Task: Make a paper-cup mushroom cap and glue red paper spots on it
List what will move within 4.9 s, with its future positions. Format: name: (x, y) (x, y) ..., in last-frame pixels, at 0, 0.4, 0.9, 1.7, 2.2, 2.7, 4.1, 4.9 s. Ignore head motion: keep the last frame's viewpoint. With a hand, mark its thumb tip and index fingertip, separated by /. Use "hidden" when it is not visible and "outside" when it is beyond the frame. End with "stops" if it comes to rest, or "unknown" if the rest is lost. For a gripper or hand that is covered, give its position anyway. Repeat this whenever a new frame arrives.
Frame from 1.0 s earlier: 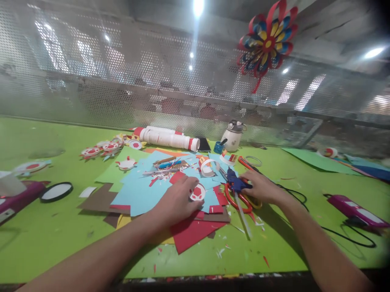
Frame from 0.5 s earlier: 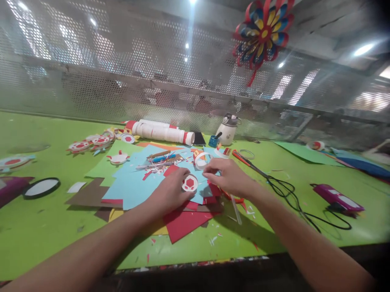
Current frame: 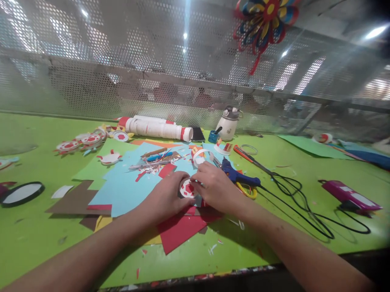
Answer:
left hand: (193, 197)/(191, 184) (191, 198)/(191, 186) (187, 197)/(188, 190) (191, 199)/(191, 186) (195, 200)/(191, 186) (192, 196)/(189, 183) (193, 197)/(190, 188) (192, 197)/(187, 193)
right hand: (193, 182)/(195, 186) (192, 185)/(194, 190) (191, 187)/(193, 190) (193, 182)/(190, 189) (195, 181)/(192, 183) (199, 185)/(197, 188) (199, 187)/(197, 190) (199, 189)/(197, 192)

